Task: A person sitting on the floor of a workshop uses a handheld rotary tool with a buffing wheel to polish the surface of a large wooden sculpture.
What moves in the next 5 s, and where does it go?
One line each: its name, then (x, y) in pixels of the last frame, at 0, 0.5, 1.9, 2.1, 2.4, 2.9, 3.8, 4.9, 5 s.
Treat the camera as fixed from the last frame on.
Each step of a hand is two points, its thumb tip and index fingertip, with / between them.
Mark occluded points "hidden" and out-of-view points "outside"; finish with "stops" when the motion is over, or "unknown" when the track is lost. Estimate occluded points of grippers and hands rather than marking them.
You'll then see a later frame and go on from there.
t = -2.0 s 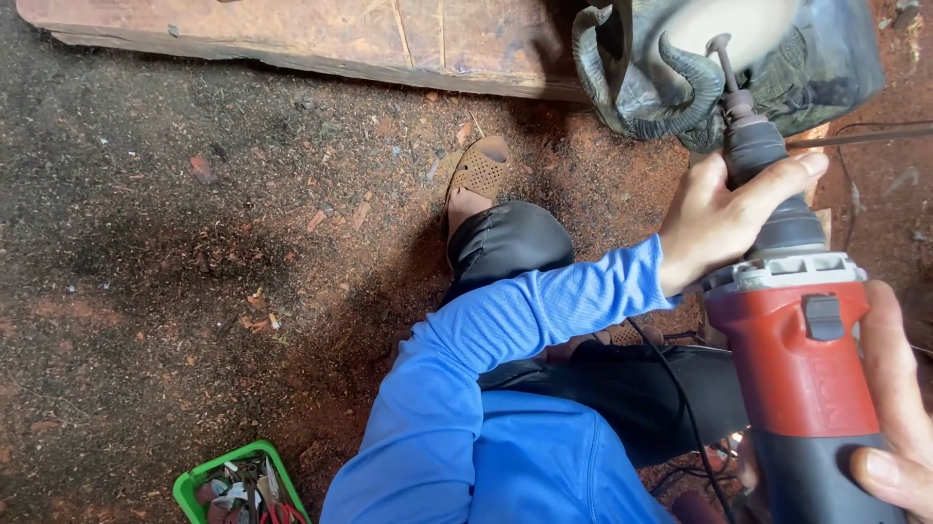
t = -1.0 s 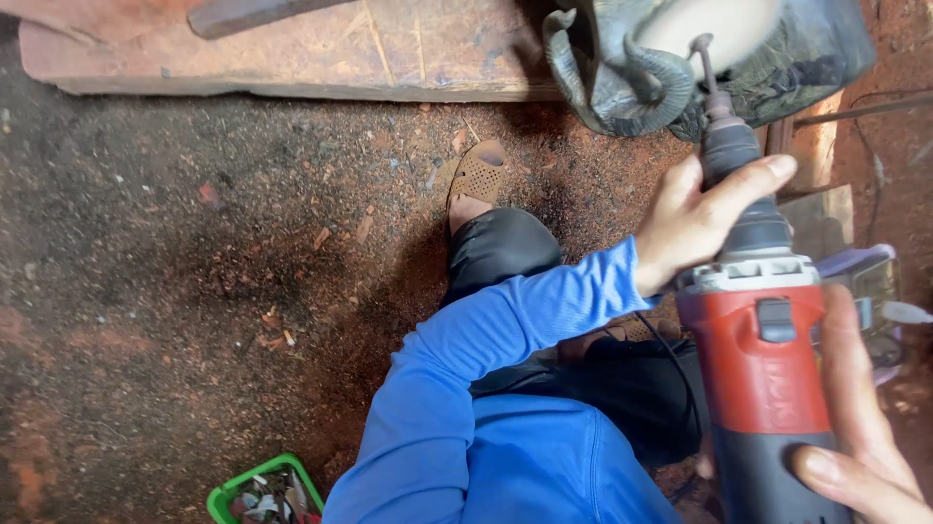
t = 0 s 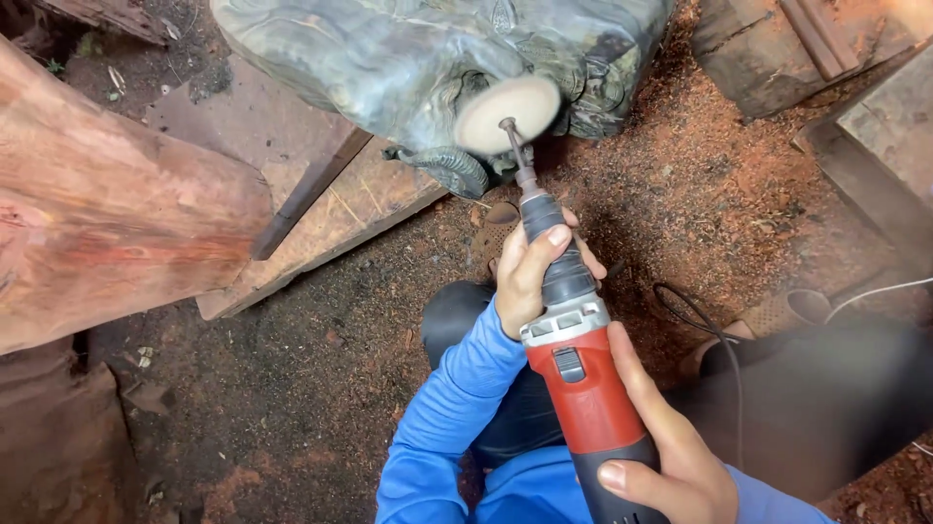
red and black rotary tool with buffing wheel: (570, 339) (583, 342) (545, 310) (553, 306) (520, 318) (488, 331) (503, 348) (552, 350) (558, 351)
left hand: (557, 233)/(570, 220) (567, 236)/(581, 222) (492, 210)/(533, 197) (479, 216)/(520, 200) (477, 216)/(513, 203) (472, 217)/(506, 206) (482, 235)/(511, 221) (549, 259)/(558, 243) (555, 260)/(564, 244)
right hand: (611, 478)/(608, 336) (624, 477)/(617, 340) (573, 475)/(612, 296) (637, 471)/(633, 290) (542, 490)/(540, 329) (504, 488)/(509, 333) (537, 487)/(528, 353) (586, 473)/(587, 356) (589, 471)/(590, 355)

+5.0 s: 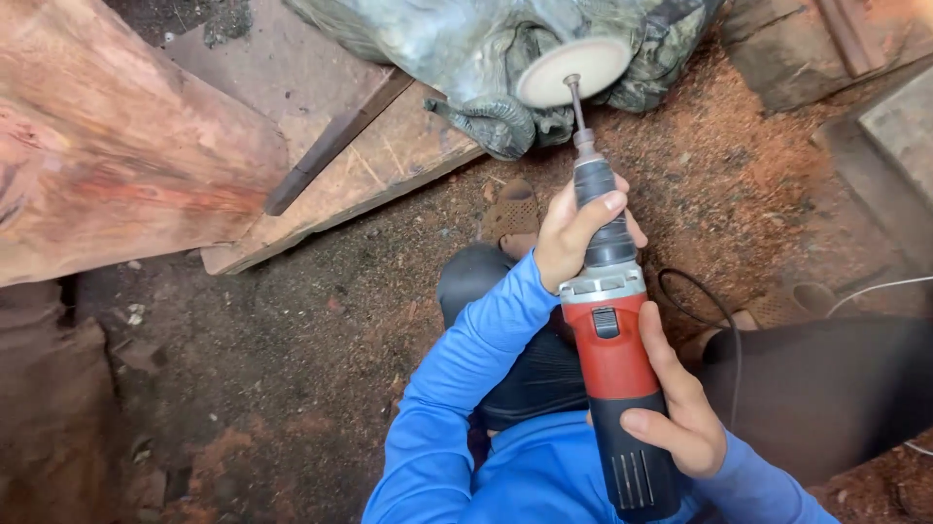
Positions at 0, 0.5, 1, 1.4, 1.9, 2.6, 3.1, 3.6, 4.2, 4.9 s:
red and black rotary tool with buffing wheel: (605, 300) (616, 304) (622, 305) (610, 301) (598, 301) (584, 293) (588, 295) (595, 309) (568, 287) (556, 290)
left hand: (612, 201)/(622, 186) (629, 211)/(633, 196) (633, 215)/(636, 204) (626, 207)/(631, 191) (618, 206)/(622, 186) (595, 195)/(602, 180) (595, 198)/(601, 182) (615, 213)/(623, 198) (579, 191)/(590, 178) (567, 192)/(583, 176)
right hand: (630, 425)/(640, 307) (639, 425)/(647, 312) (646, 425)/(651, 314) (627, 419)/(635, 311) (604, 413)/(616, 313) (601, 403)/(603, 304) (607, 406)/(607, 305) (599, 443)/(633, 325) (579, 420)/(601, 302) (559, 424)/(586, 306)

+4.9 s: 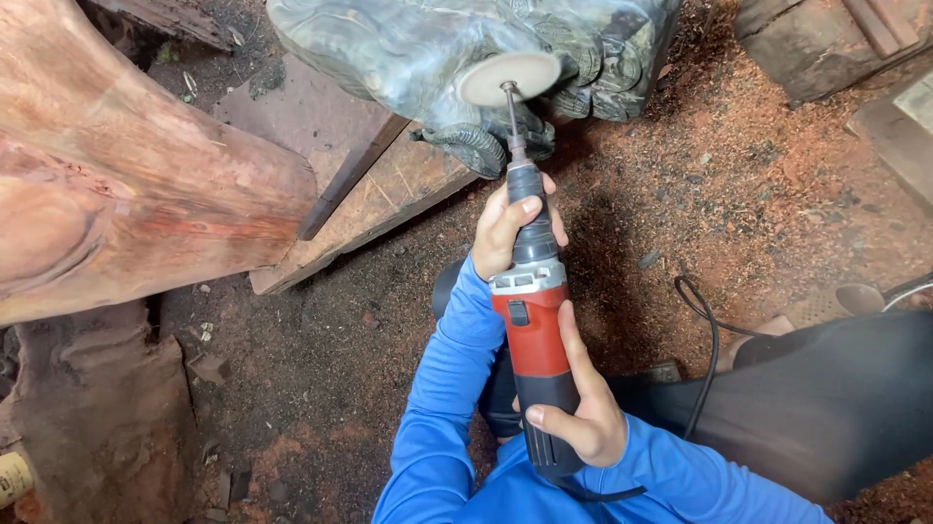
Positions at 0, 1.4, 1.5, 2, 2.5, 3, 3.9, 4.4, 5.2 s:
red and black rotary tool with buffing wheel: (531, 294) (545, 304) (548, 307) (532, 299) (531, 299) (538, 304) (535, 299) (528, 308) (551, 301)
left hand: (533, 203)/(550, 187) (544, 217)/(562, 198) (557, 221)/(571, 203) (565, 233)/(575, 215) (573, 236)/(574, 213) (580, 242)/(579, 222) (570, 232)/(569, 211) (558, 235)/(557, 213) (566, 217)/(568, 192)
right hand: (538, 418)/(562, 307) (552, 429)/(574, 318) (546, 429)/(576, 321) (511, 404)/(565, 315) (502, 394)/(576, 311) (510, 398)/(580, 314) (511, 396)/(576, 305) (509, 404)/(571, 308) (543, 408)/(596, 297)

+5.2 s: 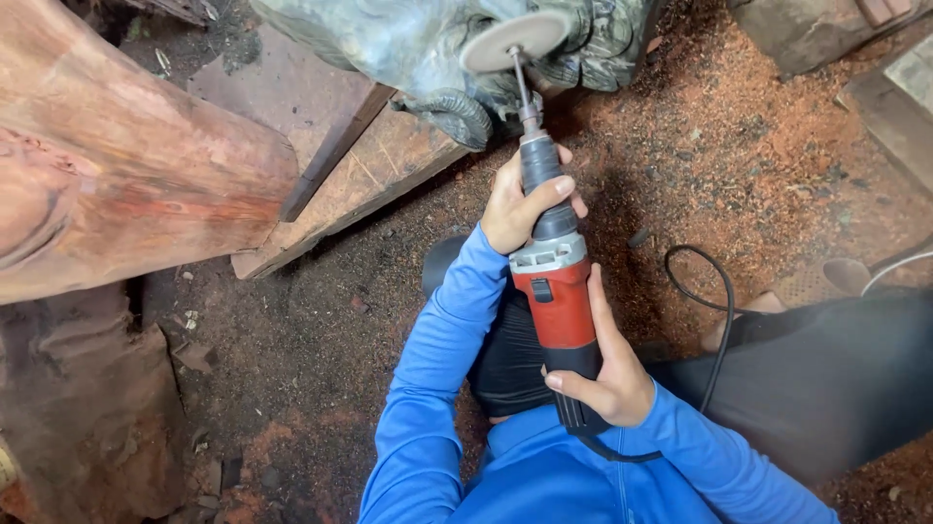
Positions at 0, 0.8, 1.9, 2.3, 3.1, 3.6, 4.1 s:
red and black rotary tool with buffing wheel: (551, 271) (532, 259) (553, 212) (579, 246) outside outside outside
left hand: (566, 183)/(567, 158) (531, 172)/(532, 150) (520, 122)/(521, 102) (572, 153)/(570, 127) (534, 201)/(532, 174) (387, 179)/(399, 173) (375, 188)/(385, 182)
right hand: (544, 380)/(596, 266) (551, 380)/(573, 256) (606, 333)/(599, 194) (601, 362)/(629, 235) (845, 120)/(891, 108) outside/(907, 110) outside

